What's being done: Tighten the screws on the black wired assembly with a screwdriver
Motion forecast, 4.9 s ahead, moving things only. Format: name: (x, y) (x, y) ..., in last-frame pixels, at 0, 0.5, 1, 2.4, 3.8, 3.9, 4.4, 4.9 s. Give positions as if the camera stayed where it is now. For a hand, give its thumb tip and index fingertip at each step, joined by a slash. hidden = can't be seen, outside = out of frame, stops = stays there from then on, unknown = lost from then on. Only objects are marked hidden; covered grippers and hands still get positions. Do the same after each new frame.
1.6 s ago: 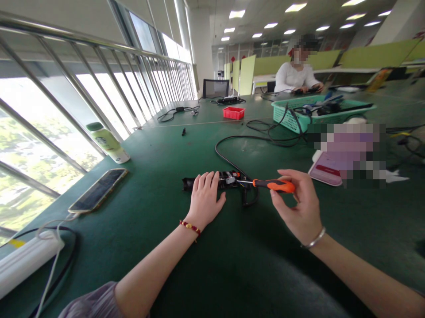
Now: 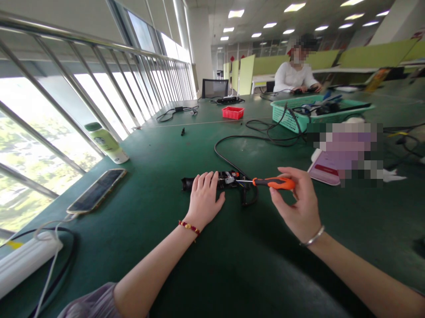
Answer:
orange and black screwdriver: (271, 183) (271, 183) (272, 185) (271, 186) (273, 191) (272, 187) (273, 191) (272, 187)
right hand: (271, 189)/(278, 171) (271, 189)/(277, 173) (270, 188)/(275, 176) (269, 189)/(274, 178) (268, 187)/(270, 184) (270, 187)/(275, 176) (267, 189)/(271, 184) (269, 188)/(273, 180)

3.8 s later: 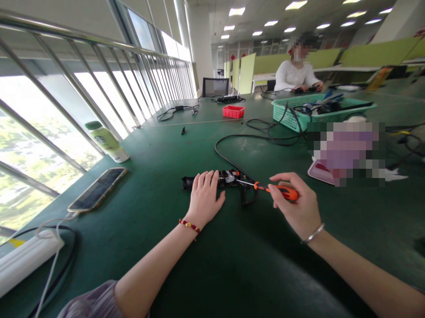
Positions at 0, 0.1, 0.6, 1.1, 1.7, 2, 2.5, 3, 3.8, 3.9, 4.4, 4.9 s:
orange and black screwdriver: (274, 190) (272, 185) (273, 190) (273, 186) (273, 188) (271, 182) (272, 183) (273, 187) (272, 181) stops
right hand: (268, 186)/(271, 183) (271, 186)/(275, 175) (268, 188)/(271, 183) (270, 187)/(273, 179) (269, 188)/(271, 183) (270, 189)/(277, 173) (271, 188)/(278, 175) (270, 188)/(273, 180) (271, 188)/(277, 174) stops

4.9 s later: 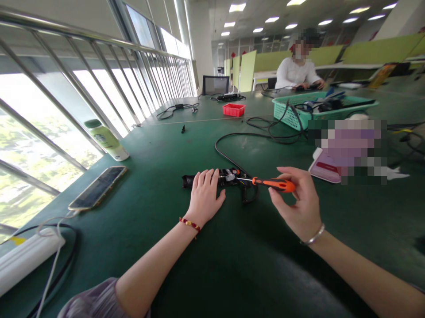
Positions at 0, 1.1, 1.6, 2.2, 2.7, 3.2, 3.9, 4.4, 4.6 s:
orange and black screwdriver: (271, 183) (271, 182) (258, 207) (249, 224) (250, 220) (236, 218) (250, 213) stops
black wired assembly: (218, 178) (218, 178) (215, 179) (147, 180) (133, 181) (139, 173) (229, 176) stops
left hand: (223, 189)/(218, 170) (223, 189)/(219, 170) (216, 185)/(214, 175) (158, 180)/(146, 181) (137, 179)/(130, 180) (141, 175)/(135, 170) (228, 180)/(227, 169) (157, 185)/(164, 170) (159, 185)/(166, 173)
right hand: (270, 189)/(276, 174) (271, 188)/(275, 174) (252, 216)/(249, 210) (246, 236)/(243, 230) (249, 233)/(243, 225) (247, 222)/(236, 214) (261, 213)/(252, 212) stops

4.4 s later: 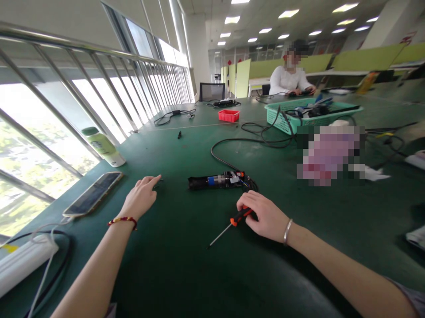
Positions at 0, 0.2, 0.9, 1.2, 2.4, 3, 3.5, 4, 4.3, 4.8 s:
orange and black screwdriver: (239, 217) (239, 217) (238, 222) (254, 198) (256, 188) (255, 190) (253, 191) (252, 192) stops
black wired assembly: (219, 181) (219, 181) (219, 181) (219, 181) (214, 186) (211, 189) stops
left hand: (152, 190)/(160, 175) (155, 190)/(161, 178) (214, 206)/(217, 208) (223, 206)/(224, 206) (219, 206)/(222, 208) (215, 193)/(217, 193) (215, 196)/(218, 196) (213, 209)/(216, 210) (216, 211)/(217, 213) (221, 201)/(222, 202)
right hand: (249, 215)/(241, 216) (249, 215)/(241, 216) (247, 221)/(240, 219) (254, 201)/(254, 199) (254, 196)/(252, 197) (252, 200)/(251, 202) (251, 201)/(249, 202) (250, 202)/(246, 203) stops

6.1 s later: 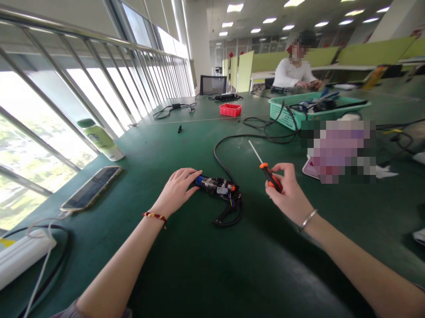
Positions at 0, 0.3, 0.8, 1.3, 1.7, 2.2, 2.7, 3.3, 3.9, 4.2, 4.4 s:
orange and black screwdriver: (268, 173) (274, 171) (281, 174) (277, 176) (276, 177) (277, 177) (274, 180) (270, 179) (268, 182) (267, 178) (268, 184)
right hand: (265, 186)/(271, 173) (268, 178)/(271, 170) (278, 175)/(286, 170) (273, 178)/(280, 174) (271, 180)/(279, 175) (273, 180)/(279, 175) (281, 183)/(285, 171) (274, 183)/(281, 171) (273, 182)/(275, 176) (273, 183)/(279, 170) (272, 183)/(273, 177)

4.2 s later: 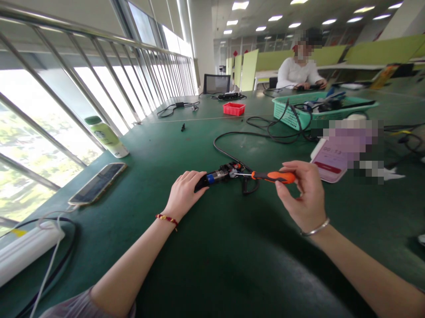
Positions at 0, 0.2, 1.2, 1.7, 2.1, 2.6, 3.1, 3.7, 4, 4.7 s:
right hand: (275, 182)/(281, 168) (274, 181)/(275, 176) (274, 181)/(278, 173) (275, 180)/(279, 174) (275, 181)/(282, 171) (273, 182)/(278, 172) (273, 182)/(282, 168) (273, 182)/(277, 172) (273, 183)/(279, 171) (273, 182)/(275, 175)

